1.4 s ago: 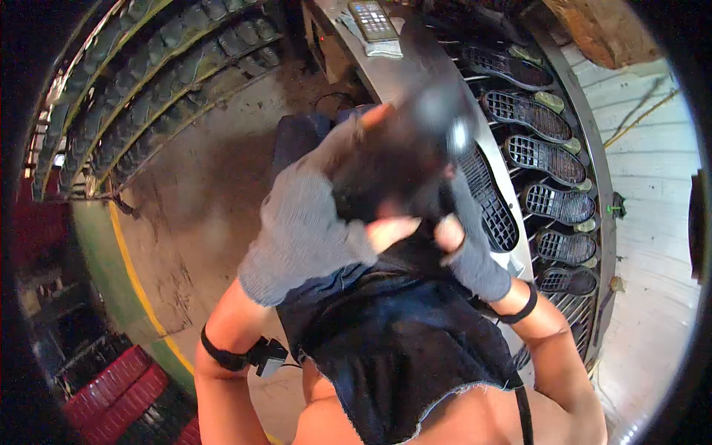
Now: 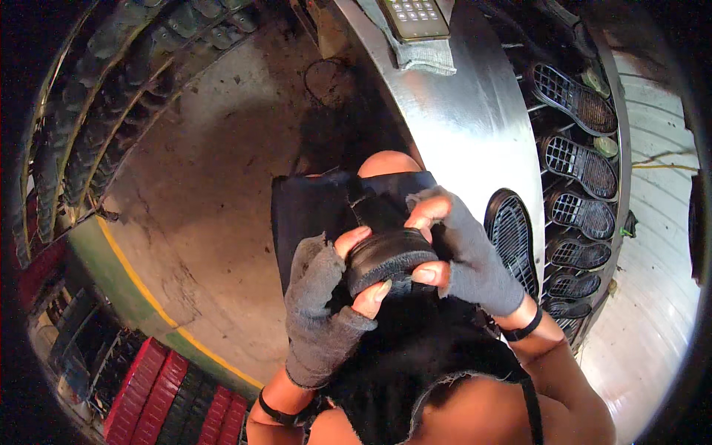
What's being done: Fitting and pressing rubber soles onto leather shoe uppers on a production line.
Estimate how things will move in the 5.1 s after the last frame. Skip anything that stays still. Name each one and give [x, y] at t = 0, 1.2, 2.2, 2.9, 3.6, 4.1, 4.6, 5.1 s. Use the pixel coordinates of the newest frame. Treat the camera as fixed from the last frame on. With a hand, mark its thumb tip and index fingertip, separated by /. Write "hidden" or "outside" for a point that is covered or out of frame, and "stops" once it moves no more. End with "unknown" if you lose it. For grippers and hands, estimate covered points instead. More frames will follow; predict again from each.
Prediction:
black leather shoe with sole on a last: [389, 258] [626, 338] [575, 368] hidden hidden hidden hidden hidden
black rubber sole: [512, 239] [512, 239] [460, 354] [402, 283] [435, 337] [390, 263] [363, 376] [372, 387]
black leather shoe upper on a green last: hidden hidden [593, 347] [572, 316] [525, 305] [489, 416] [428, 420] outside
black rubber sole: [567, 308] [567, 308] [578, 278] [519, 268] stops
left hand: [381, 281]/[356, 227] [440, 225]/[451, 178] [491, 230]/[474, 180] [380, 275]/[369, 227] [464, 289]/[436, 208] [438, 224]/[425, 179] [319, 393]/[414, 268] [336, 426]/[444, 295]
right hand: [411, 275]/[410, 224] [615, 323]/[616, 319] [586, 284]/[574, 272] [573, 306]/[573, 301] [529, 322]/[537, 270] [510, 349]/[466, 331] [461, 351]/[407, 343] [460, 355]/[411, 345]

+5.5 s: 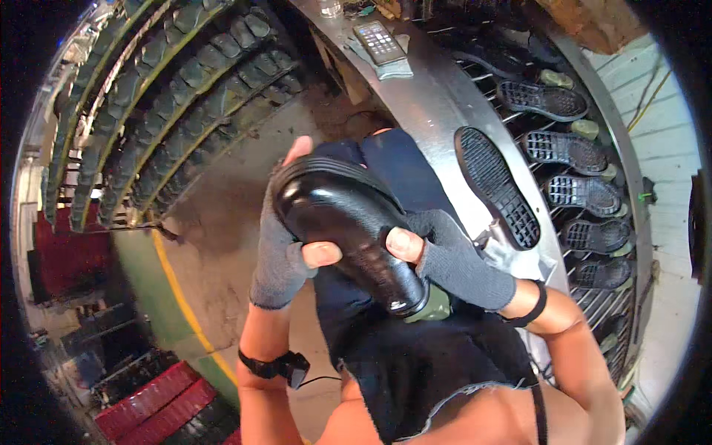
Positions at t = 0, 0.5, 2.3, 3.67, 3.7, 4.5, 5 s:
black rubber sole: [350, 176] [368, 221] [375, 214] [366, 159] [364, 157] [633, 207] [601, 334]
black leather shoe upper on a green last: [358, 239] [364, 273] [385, 218] [363, 141] [359, 135] [661, 227] [610, 333]
black rubber sole: [497, 187] [497, 187] [497, 187] [497, 187] [497, 187] [497, 187] [483, 194]
left hand: [340, 256]/[303, 142] [299, 277]/[328, 177] [370, 259]/[400, 245] [361, 169]/[344, 144] [359, 165]/[341, 140] [458, 131]/[458, 105] [447, 148]/[442, 128]
right hand: [382, 235]/[383, 260] [410, 265]/[396, 222] [397, 184]/[394, 151] [373, 164]/[368, 131] [372, 160]/[366, 126] [648, 230]/[635, 221] [606, 329]/[619, 335]

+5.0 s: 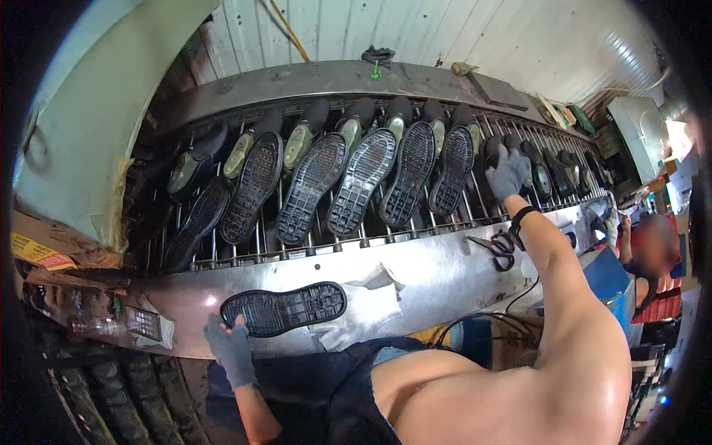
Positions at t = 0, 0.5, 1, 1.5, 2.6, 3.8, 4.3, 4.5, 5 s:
black rubber sole: [283, 308] [236, 401] [272, 420] [266, 414] [263, 408] [215, 439] [248, 442] [231, 437] outside
black leather shoe upper on a green last: [468, 128] [468, 128] [468, 128] [471, 102] [232, 428] outside outside outside outside
black rubber sole: [451, 169] [414, 147] [287, 311] stops
left hand: [235, 321]/[219, 315] [169, 403]/[164, 391] [216, 406]/[223, 389] [215, 405]/[208, 392] [211, 390]/[204, 387] outside outside/[230, 435] outside/[226, 427] outside
right hand: [491, 166]/[505, 148] [426, 124]/[426, 109] [441, 123]/[461, 107] [470, 107]/[475, 102] [237, 391]/[248, 395] outside/[279, 443] [287, 440]/[257, 432] outside/[227, 439] outside/[188, 414]

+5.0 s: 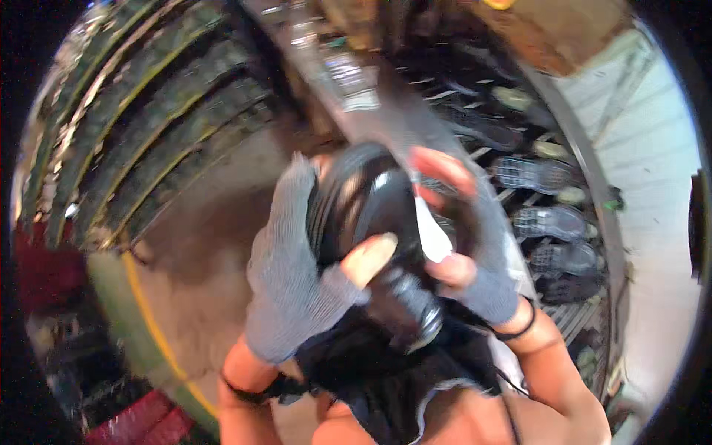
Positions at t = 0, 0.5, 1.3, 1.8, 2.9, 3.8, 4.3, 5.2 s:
black rubber sole: [332, 206] [371, 244] [340, 243] [347, 276] [354, 233] [570, 346] hidden hidden
black leather shoe upper on a green last: [384, 245] [421, 258] [359, 240] [332, 226] [385, 238] [583, 342] hidden hidden
black rubber sole: [458, 226] [458, 226] [458, 226] [458, 226] [458, 226] [458, 229] [385, 215] [361, 243]
black leather shoe upper on a green last: [596, 249] [596, 249] [596, 249] [596, 249] [596, 249] [596, 249] [599, 276] [600, 314]
black rubber sole: [570, 287] [570, 287] [570, 287] [570, 287] [570, 287] [570, 287] [608, 286] [481, 223]
left hand: [384, 233]/[325, 154] [403, 286]/[350, 219] [310, 246]/[295, 205] [345, 313]/[347, 286] [390, 270]/[372, 171] [421, 169]/[416, 165] [339, 117]/[336, 115] [362, 243]/[353, 215]
right hand: [416, 265]/[424, 159] [438, 262]/[428, 237] [361, 205]/[359, 182] [384, 303]/[380, 275] [412, 173]/[378, 205] [581, 342]/[587, 349] [617, 287]/[621, 286] [602, 303]/[597, 307]

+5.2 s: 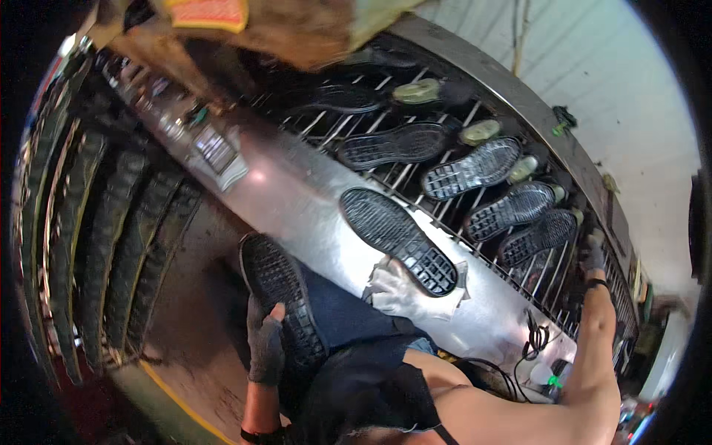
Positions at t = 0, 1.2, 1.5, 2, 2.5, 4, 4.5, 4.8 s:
black rubber sole: [284, 306] [267, 317] [184, 316] [185, 325] [197, 310] [212, 321] [212, 316] [252, 318]
black leather shoe upper on a green last: [593, 243] [314, 263] [286, 301] [285, 307] [270, 329] [318, 261] [321, 243] [311, 283]
left hand: [281, 309]/[268, 283] [245, 245]/[241, 229] [165, 286]/[197, 241] [168, 296]/[200, 244] [218, 380]/[181, 291] [250, 323]/[193, 293] [265, 357]/[227, 308] [280, 351]/[296, 341]
right hand: [589, 233]/[586, 236] [305, 266]/[295, 280] [270, 289]/[256, 304] [267, 291]/[264, 304] [246, 320]/[262, 341] [297, 356]/[287, 292] [286, 372]/[275, 283] [258, 285]/[257, 262]

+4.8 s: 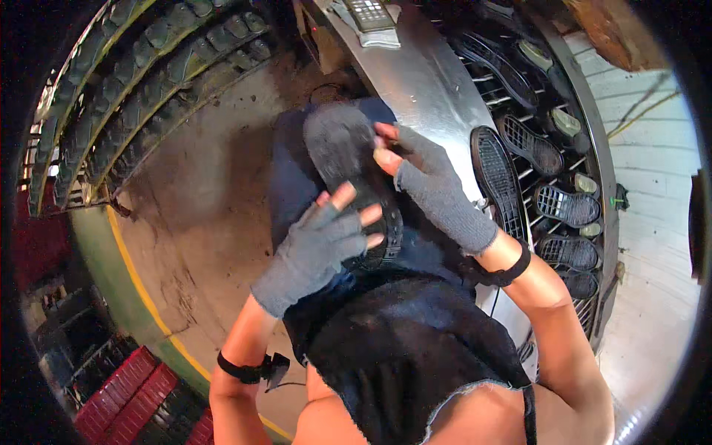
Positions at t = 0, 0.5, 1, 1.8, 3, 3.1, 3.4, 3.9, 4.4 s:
black rubber sole: [352, 184] [372, 186] [357, 147] [410, 166] hidden hidden hidden hidden hidden
black leather shoe upper on a green last: [367, 189] [353, 185] [362, 213] [331, 232] [578, 337] [578, 337] [578, 337] hidden hidden
black rubber sole: [497, 184] [497, 184] [497, 184] [497, 184] [501, 197] [499, 190] [429, 169] [349, 165] [401, 183]
black rubber sole: [576, 281] [576, 281] [576, 281] [576, 281] [570, 309] [581, 307] [526, 207] [496, 198] [496, 198]
black leather shoe upper on a green last: hidden hidden hidden hidden [608, 299] [608, 299] [608, 299] [585, 304] [621, 264]
left hand: [353, 241]/[382, 237] [363, 216]/[348, 163] [350, 157]/[332, 129] [447, 244]/[444, 109] [490, 116]/[487, 107] [485, 103]/[481, 96] [415, 44]/[418, 51] [346, 153]/[336, 136] [376, 137]/[354, 96]
right hand: [380, 151]/[378, 129] [394, 186]/[380, 150] [372, 150]/[373, 129] [450, 133]/[411, 151] [581, 305]/[577, 305] [590, 308]/[585, 308] [548, 211]/[540, 201] [590, 295]/[588, 299] [611, 276]/[609, 273]

